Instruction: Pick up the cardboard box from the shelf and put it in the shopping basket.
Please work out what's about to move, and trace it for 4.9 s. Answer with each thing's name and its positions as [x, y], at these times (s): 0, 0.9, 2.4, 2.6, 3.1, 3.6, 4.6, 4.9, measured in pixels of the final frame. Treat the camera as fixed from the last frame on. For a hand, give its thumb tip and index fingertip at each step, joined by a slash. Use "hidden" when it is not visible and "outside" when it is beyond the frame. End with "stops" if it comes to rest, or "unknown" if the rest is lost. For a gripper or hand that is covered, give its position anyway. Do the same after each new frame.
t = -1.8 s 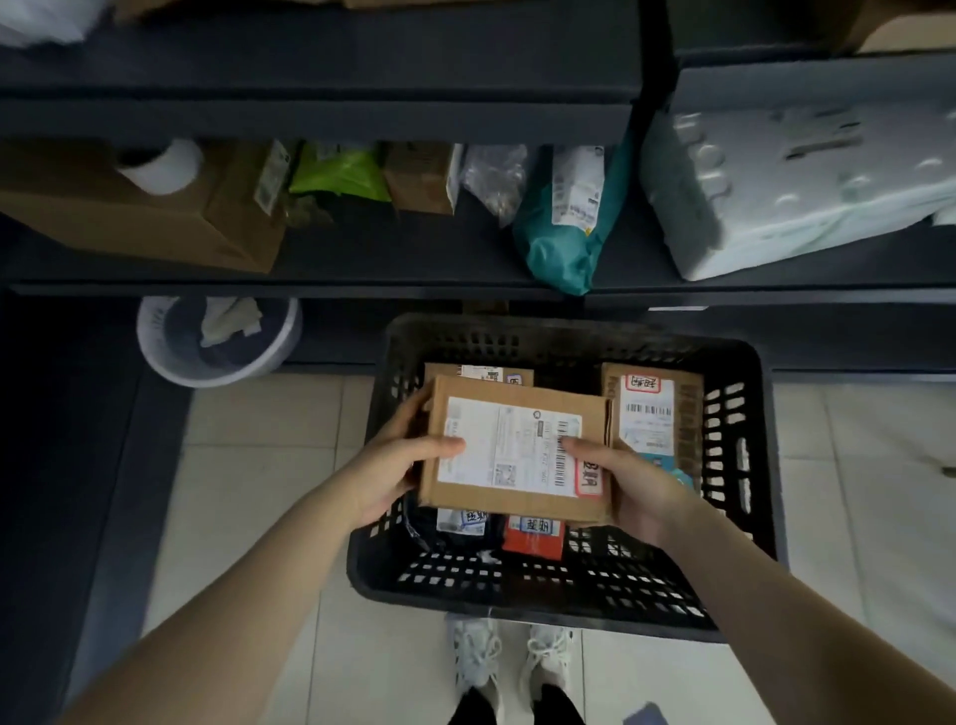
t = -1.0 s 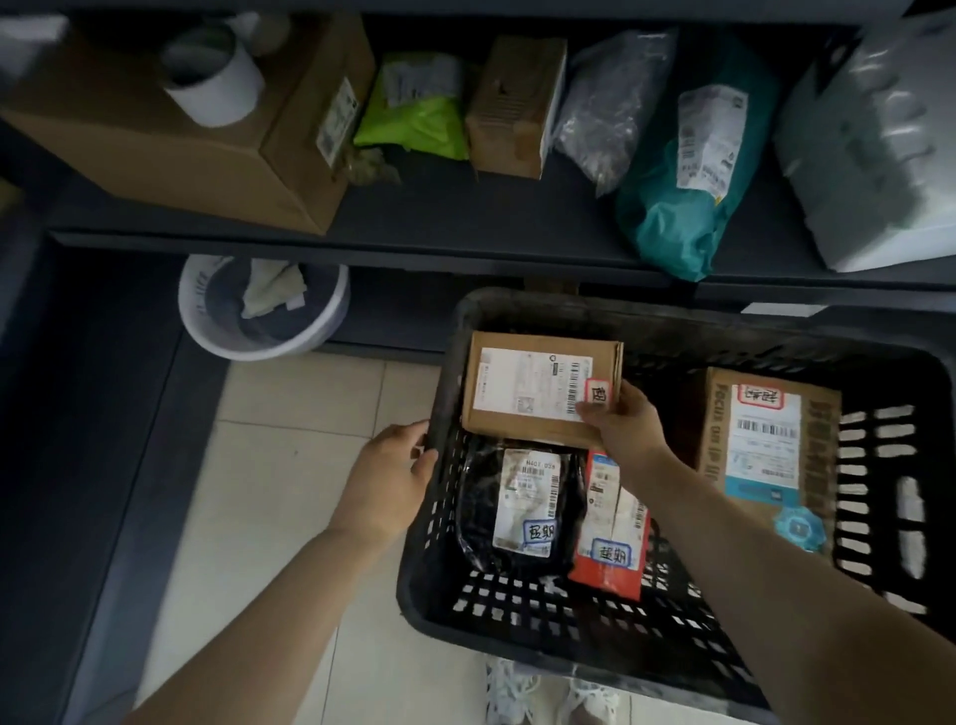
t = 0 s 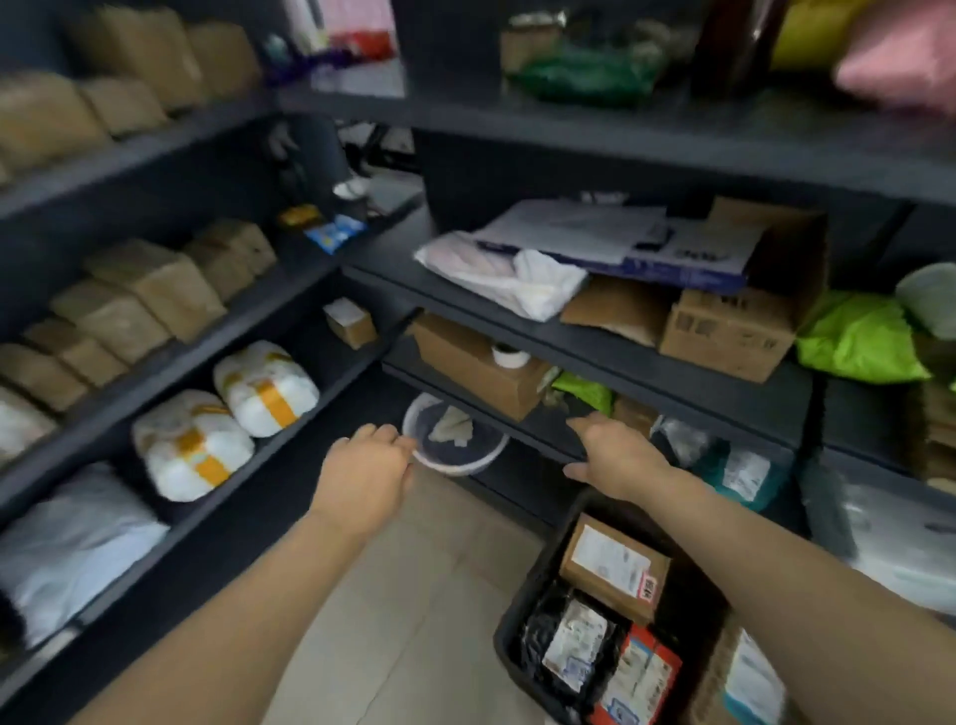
right hand: [561, 465]/[569, 417] outside unknown

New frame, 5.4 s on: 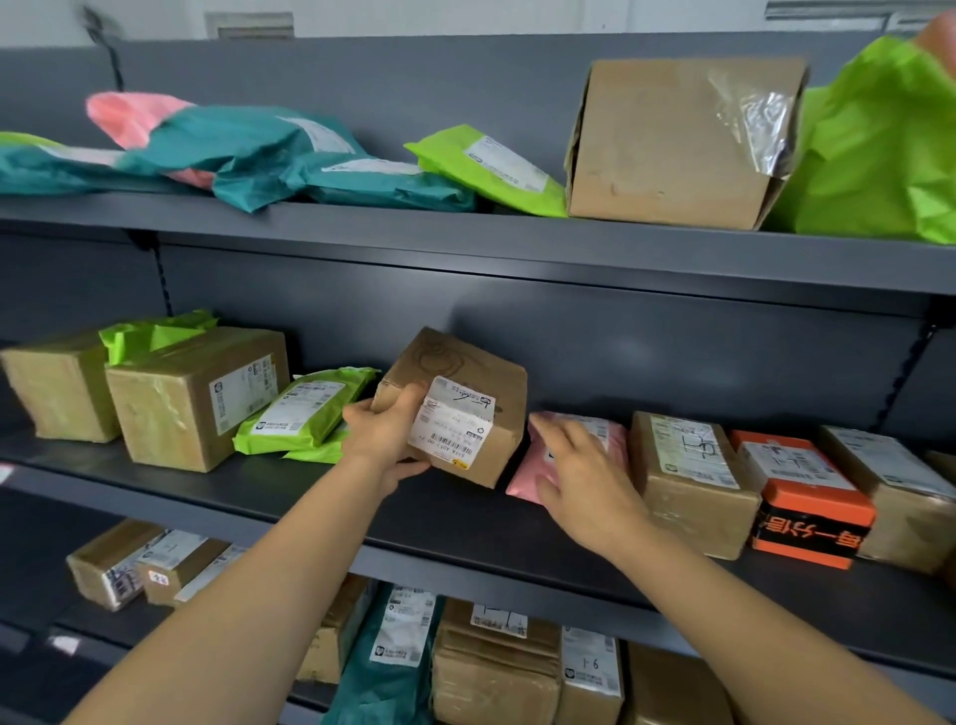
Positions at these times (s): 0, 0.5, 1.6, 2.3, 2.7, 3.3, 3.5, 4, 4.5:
cardboard box with label folded over its edge: [453, 405] [459, 423] [513, 456] stops
green mailer bag with white label: [302, 410] [302, 410] [274, 396] [254, 390] [244, 400] [142, 391] [142, 391] [142, 391] [247, 395]
green mailer bag with white label: [324, 444] [324, 444] [357, 427] [370, 406] [376, 375] [333, 374] [337, 377] [339, 399] [368, 362]
left hand: [426, 385]/[384, 402] [429, 396]/[382, 421] [302, 440]/[299, 397] [269, 436]/[292, 401] [291, 435]/[301, 421] [275, 394]/[294, 365] [268, 403]/[295, 369] [313, 372]/[297, 356] [327, 427]/[332, 400]
right hand: [535, 470]/[530, 405] [513, 475]/[520, 409] [335, 425]/[368, 403] [369, 405]/[385, 361] [396, 372]/[405, 347] [346, 383]/[369, 310] [354, 397]/[350, 337] [309, 420]/[339, 348] [355, 376]/[369, 348]

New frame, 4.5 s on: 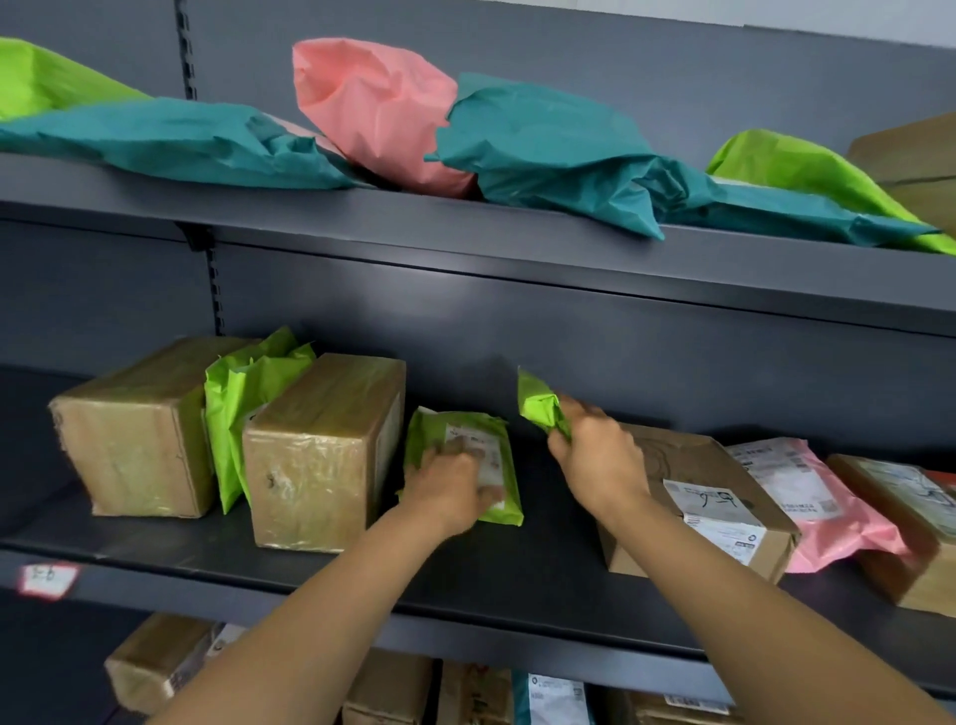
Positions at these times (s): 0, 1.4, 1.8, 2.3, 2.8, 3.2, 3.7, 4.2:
green mailer bag with white label: [465, 463] [475, 494] [505, 486] stops
green mailer bag with white label: [541, 404] [504, 455] [554, 473] stops
large tape-wrapped cardboard box: [326, 448] [326, 448] [342, 447] [381, 444] [379, 482] [344, 479] stops
green mailer bag with white label: [264, 392] [264, 392] [264, 392] [264, 392] [264, 392] [264, 392] [285, 421] [215, 326]
green mailer bag with white label: [223, 423] [223, 423] [223, 423] [223, 423] [223, 423] [223, 423] [198, 414] [185, 446]
long taped cardboard box with red sticker: [140, 429] [140, 429] [140, 429] [140, 429] [140, 429] [162, 433] [155, 430] [121, 424]
left hand: [496, 484]/[480, 446] [485, 491]/[477, 465] [374, 461]/[313, 406] [338, 432]/[309, 449] [284, 430]/[273, 478] [203, 386]/[197, 335] [205, 387]/[211, 367] [178, 346]/[185, 383]
right hand: [553, 426]/[555, 388] [500, 483]/[505, 413] [415, 464]/[413, 400] [399, 506]/[404, 418] [376, 474]/[409, 441] [223, 408]/[285, 374] [303, 380]/[303, 355] [233, 381]/[189, 325]

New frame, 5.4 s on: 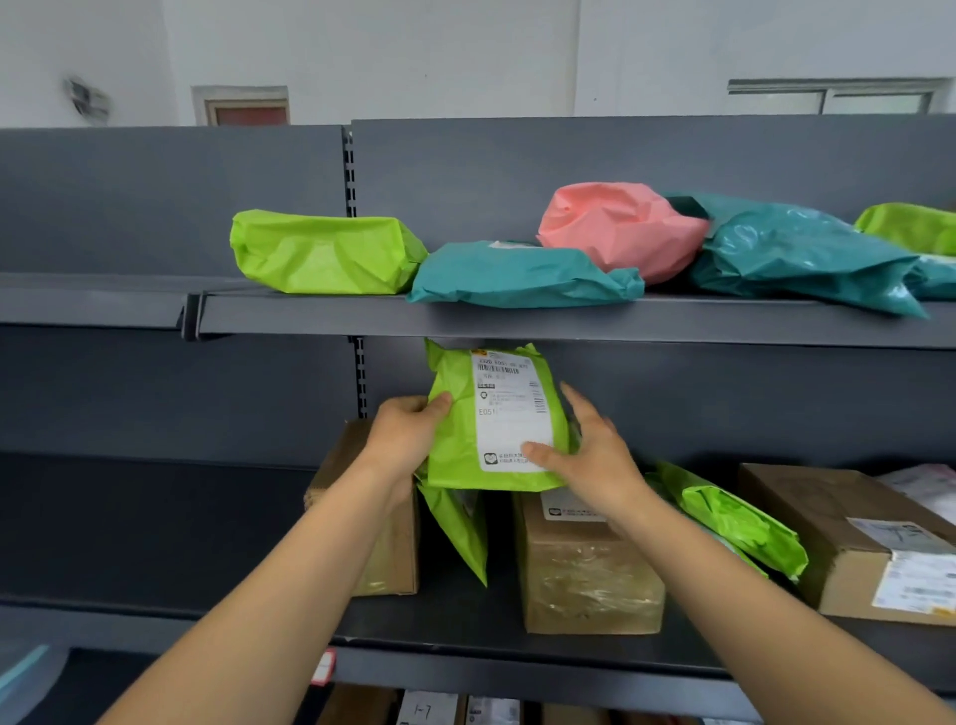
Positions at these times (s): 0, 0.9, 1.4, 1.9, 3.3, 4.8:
green mailer bag with white label: [496, 419] [531, 400] [453, 453] [444, 481] [409, 493] [481, 540]
long taped cardboard box with red sticker: [366, 511] [368, 506] [369, 506] [351, 500] [229, 495] [335, 637]
left hand: [449, 396]/[459, 414] [440, 472]/[416, 463] [404, 465]/[374, 438] [400, 506]/[355, 458] [182, 485]/[179, 500] [260, 711]/[254, 628]
right hand: [519, 445]/[557, 377] [563, 411]/[573, 443] [487, 481]/[482, 471] [445, 524]/[446, 451] [406, 545]/[390, 534] [412, 632]/[454, 522]

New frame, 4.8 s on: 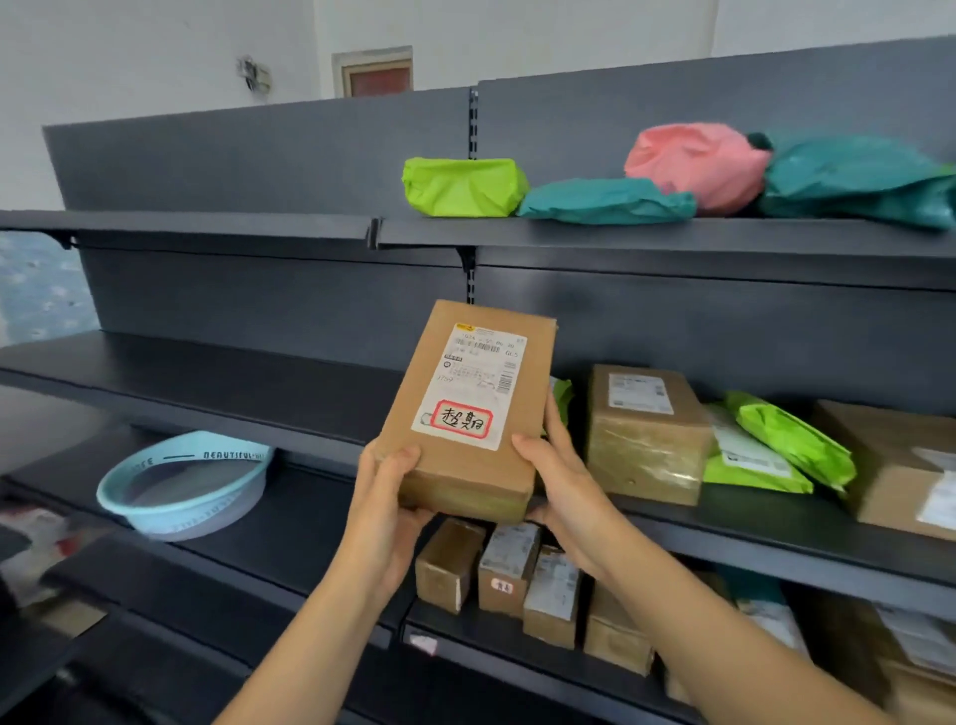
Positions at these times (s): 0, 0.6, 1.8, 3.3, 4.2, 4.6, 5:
long taped cardboard box with red sticker: [466, 408] outside hidden hidden hidden hidden hidden
left hand: [424, 444]/[414, 420] outside unknown
right hand: [508, 430]/[540, 376] outside unknown

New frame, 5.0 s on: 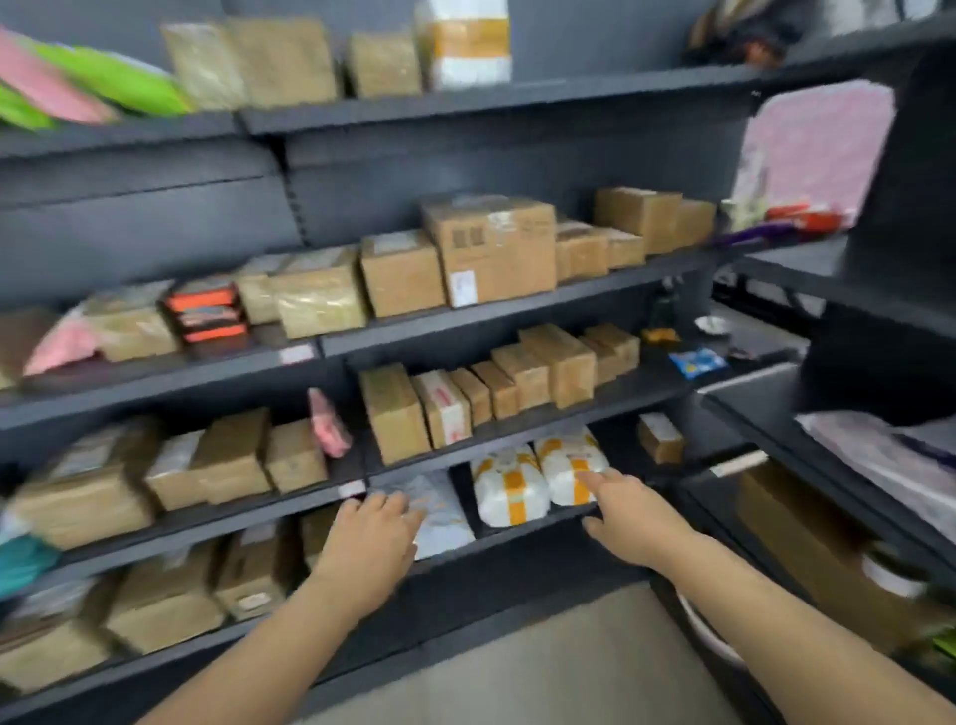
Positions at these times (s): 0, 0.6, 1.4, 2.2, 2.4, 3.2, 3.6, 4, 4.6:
left hand: [390, 597]/[403, 548] outside outside outside outside outside outside outside outside
right hand: [582, 512]/[576, 467] [3, 524]/[4, 470] outside outside outside outside outside outside outside

